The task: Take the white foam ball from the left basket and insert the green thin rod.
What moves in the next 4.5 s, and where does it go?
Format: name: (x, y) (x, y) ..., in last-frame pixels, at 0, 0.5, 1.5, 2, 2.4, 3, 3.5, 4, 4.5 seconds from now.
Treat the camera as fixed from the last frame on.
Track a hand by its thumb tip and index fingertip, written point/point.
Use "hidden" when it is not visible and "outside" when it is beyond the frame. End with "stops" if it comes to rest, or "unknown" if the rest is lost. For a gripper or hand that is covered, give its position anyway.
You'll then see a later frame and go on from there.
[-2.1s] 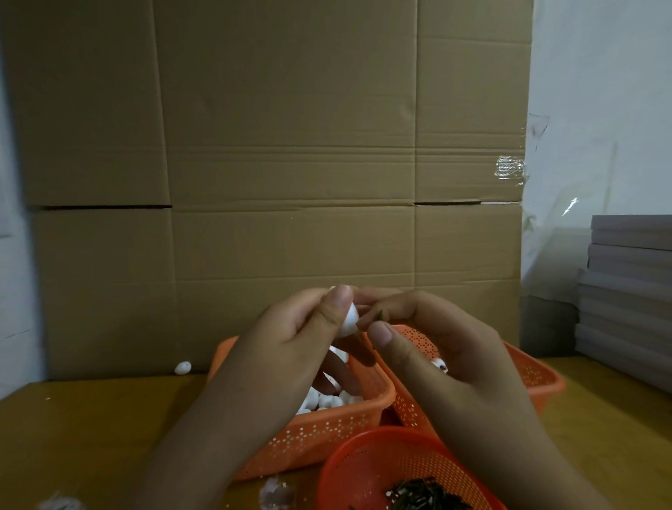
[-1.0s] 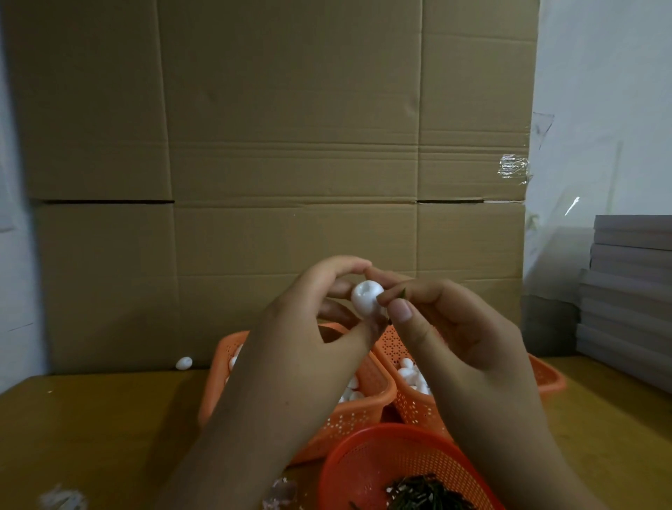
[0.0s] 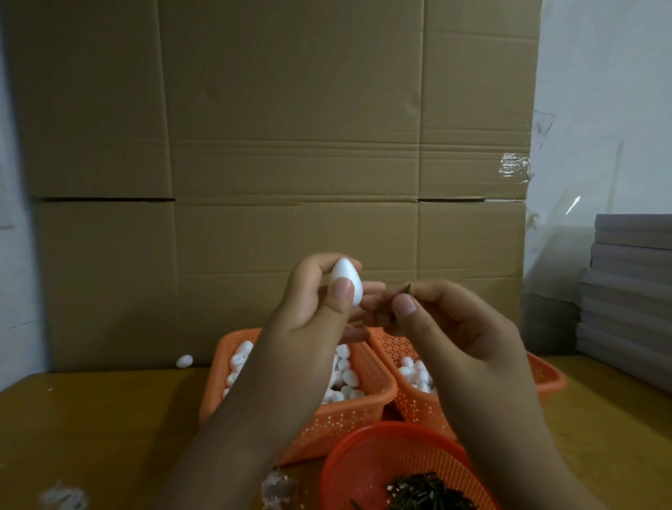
white foam ball: (346, 282) (351, 273) (339, 285) (314, 291) (339, 284) (327, 273) (328, 279) (321, 285) (335, 283)
left hand: (348, 282)/(374, 270) (357, 276)/(363, 261) (333, 265)/(367, 258) (306, 245)/(347, 288) (350, 276)/(370, 248) (312, 247)/(350, 259) (323, 258)/(341, 261) (358, 285)/(376, 259) (356, 302)/(347, 235)
right hand: (405, 304)/(379, 300) (410, 302)/(379, 300) (420, 298)/(393, 296) (420, 297)/(393, 293) (403, 291)/(389, 298) (414, 301)/(387, 299) (405, 305)/(379, 302) stops

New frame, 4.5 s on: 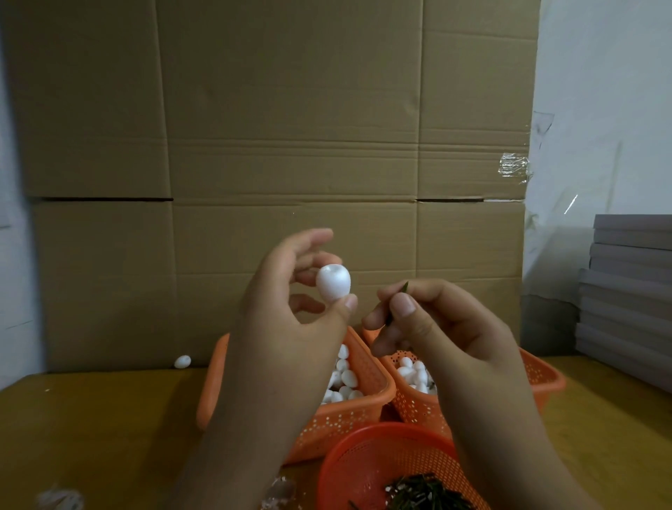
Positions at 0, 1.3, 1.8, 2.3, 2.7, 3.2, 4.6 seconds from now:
white foam ball: (333, 283) (334, 273) (318, 257) (302, 239) (304, 246) (315, 255) (364, 282)
thin green rod: (397, 302) (412, 282) (400, 289) (403, 287) (404, 287) (398, 290) (387, 297)
left hand: (353, 302)/(345, 234) (312, 248)/(357, 282) unknown
right hand: (400, 308)/(377, 304) (421, 292)/(390, 290) (411, 298)/(378, 293) (415, 300)/(383, 296) (415, 298)/(384, 296) (408, 302)/(377, 299) (399, 305)/(387, 293)

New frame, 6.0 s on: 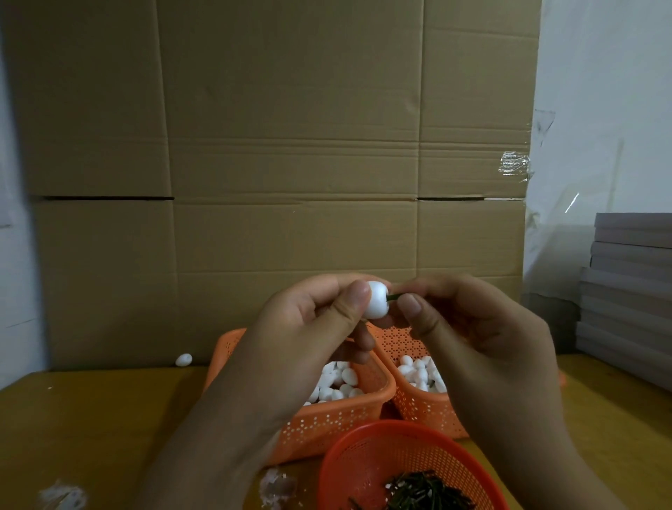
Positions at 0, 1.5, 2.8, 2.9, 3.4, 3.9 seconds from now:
white foam ball: (373, 300) (391, 292) (384, 301) (397, 305) (377, 309) (372, 310)
thin green rod: (394, 298) (418, 293) (412, 292) (425, 301) (412, 311) hidden
left hand: (364, 287)/(396, 293) (373, 261)/(389, 268) (359, 269)/(378, 265) (381, 281)/(383, 264) (414, 334)/(409, 302) (389, 285)/(394, 321)
right hand: (400, 302)/(391, 293) (432, 282)/(409, 323) (414, 275)/(411, 307) (431, 283)/(421, 320) (434, 280)/(432, 354) (398, 312)/(387, 308)

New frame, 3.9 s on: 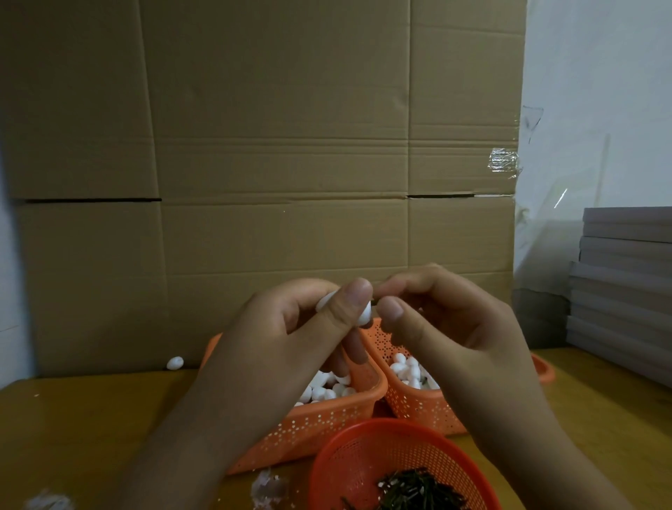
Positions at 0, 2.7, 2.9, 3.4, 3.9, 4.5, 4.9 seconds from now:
white foam ball: (355, 309) (363, 294) (365, 303) (444, 352) hidden hidden hidden
left hand: (370, 283)/(378, 319) (343, 283)/(376, 288) (350, 290)/(386, 301) (264, 252)/(294, 254) (156, 217)/(188, 215) (123, 216)/(142, 209) (146, 217)/(166, 211)
right hand: (381, 310)/(371, 306) (367, 313)/(369, 268) (356, 314)/(363, 288) (408, 353)/(406, 351) (357, 355)/(343, 354) (250, 409)/(256, 405) (274, 398)/(276, 400)

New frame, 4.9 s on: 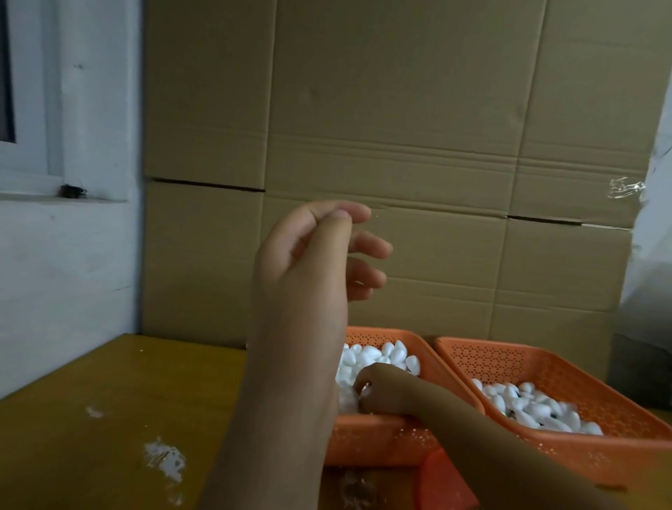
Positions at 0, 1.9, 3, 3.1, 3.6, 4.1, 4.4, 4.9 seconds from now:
white foam ball: (364, 390) hidden (553, 298) (552, 298) (543, 303) (551, 294) (545, 304) (505, 322)

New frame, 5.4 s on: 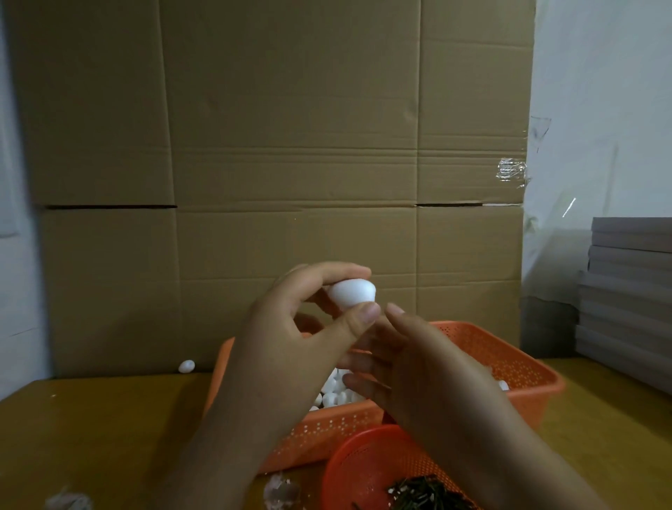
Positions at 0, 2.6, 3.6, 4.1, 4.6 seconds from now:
white foam ball: (353, 294) hidden hidden (348, 305) (385, 338)
thin green rod: hidden hidden hidden (393, 352) (417, 316)

